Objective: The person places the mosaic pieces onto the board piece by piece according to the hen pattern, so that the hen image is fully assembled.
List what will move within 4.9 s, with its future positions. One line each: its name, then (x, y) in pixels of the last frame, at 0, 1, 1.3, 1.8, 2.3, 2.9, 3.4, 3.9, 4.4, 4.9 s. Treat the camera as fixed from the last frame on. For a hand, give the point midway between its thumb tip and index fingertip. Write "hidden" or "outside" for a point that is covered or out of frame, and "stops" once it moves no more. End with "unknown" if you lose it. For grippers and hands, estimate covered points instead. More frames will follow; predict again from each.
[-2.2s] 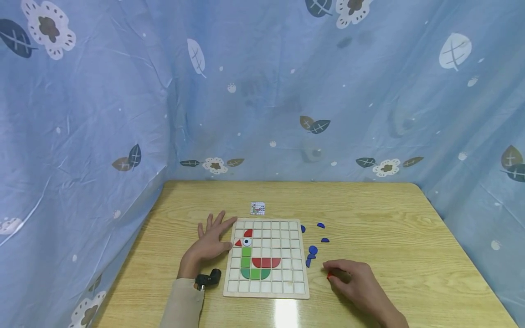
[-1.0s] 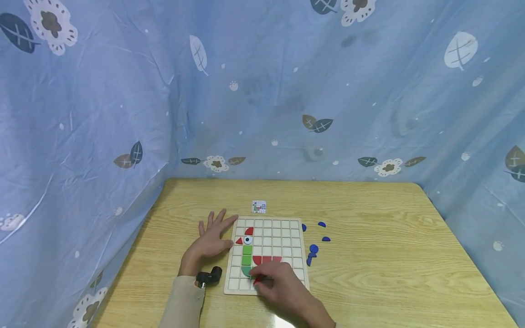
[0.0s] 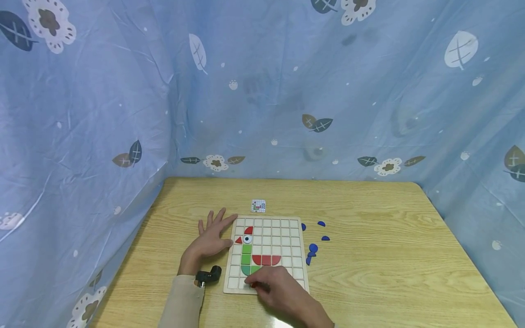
blue semicircle piece: (314, 249) (314, 249) (314, 249) (315, 251) (322, 256) (322, 257) (317, 254) (289, 247) (275, 251) (275, 251)
right hand: (249, 289) (293, 266) (317, 255) (318, 255) (324, 256) (322, 258) (319, 256) (287, 250) (273, 253) (272, 254)

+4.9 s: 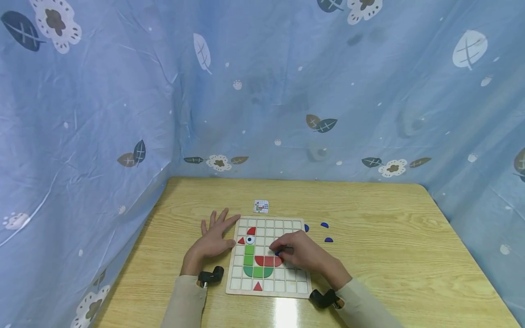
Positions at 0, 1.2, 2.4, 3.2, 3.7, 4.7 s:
blue semicircle piece: (329, 241) hidden (323, 234) (294, 240) (288, 242) (289, 243)
right hand: (275, 255) (324, 252) (322, 234) (291, 242) (284, 245) (313, 242)

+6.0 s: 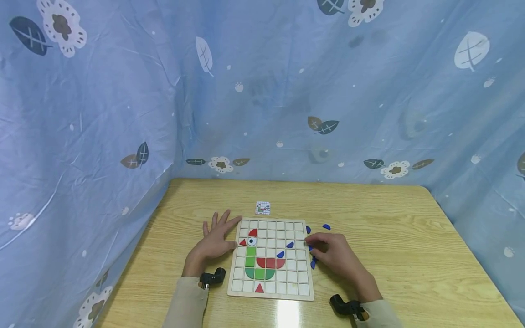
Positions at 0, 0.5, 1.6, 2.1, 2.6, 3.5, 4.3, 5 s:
blue semicircle piece: (311, 247) (313, 245) (291, 255) stops
blue semicircle piece: (314, 259) (314, 259) (314, 259) (314, 259) (314, 259) (316, 258) (312, 250) (298, 255)
right hand: (309, 248) (312, 246) (290, 258) (288, 259) (300, 255) (321, 265) (311, 252) (297, 258)

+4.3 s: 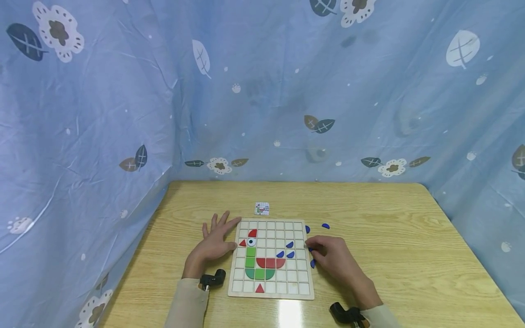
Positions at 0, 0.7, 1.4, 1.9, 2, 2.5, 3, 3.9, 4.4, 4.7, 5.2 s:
blue semicircle piece: (311, 249) (297, 254) (291, 265) stops
blue semicircle piece: (313, 263) (313, 263) (313, 263) (313, 263) (313, 263) (313, 263) (313, 264) (305, 246) (298, 243) stops
right hand: (310, 251) (296, 257) (288, 270) (302, 263) (308, 263) (318, 264) (313, 264) (305, 247) (296, 244) (297, 245) (311, 239)

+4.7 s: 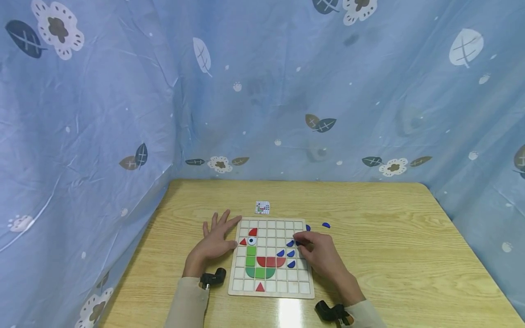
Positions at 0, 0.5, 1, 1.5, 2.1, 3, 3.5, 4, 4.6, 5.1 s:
blue semicircle piece: (326, 224) (326, 224) (325, 225) (325, 223) (316, 232) (301, 253) stops
blue semicircle piece: (308, 228) (308, 228) (308, 228) (308, 228) (308, 228) (308, 228) (308, 228) (308, 228) (308, 230) (322, 247)
right hand: (297, 244) (312, 239) (328, 227) (325, 220) (315, 232) (299, 252) (299, 254) (310, 244) (308, 235) (323, 252)

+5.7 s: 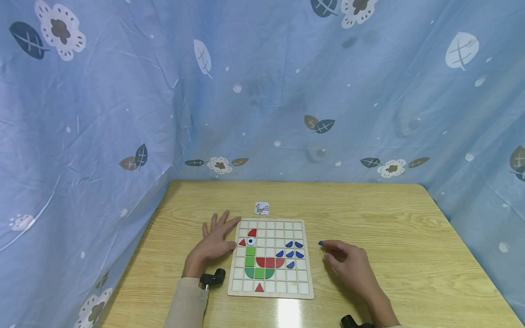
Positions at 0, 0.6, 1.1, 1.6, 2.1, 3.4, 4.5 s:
blue semicircle piece: (321, 243) (316, 237) (314, 237) (305, 252) (300, 262) stops
right hand: (325, 252) (317, 237) (314, 237) (305, 254) (297, 264) (302, 256) (300, 265)

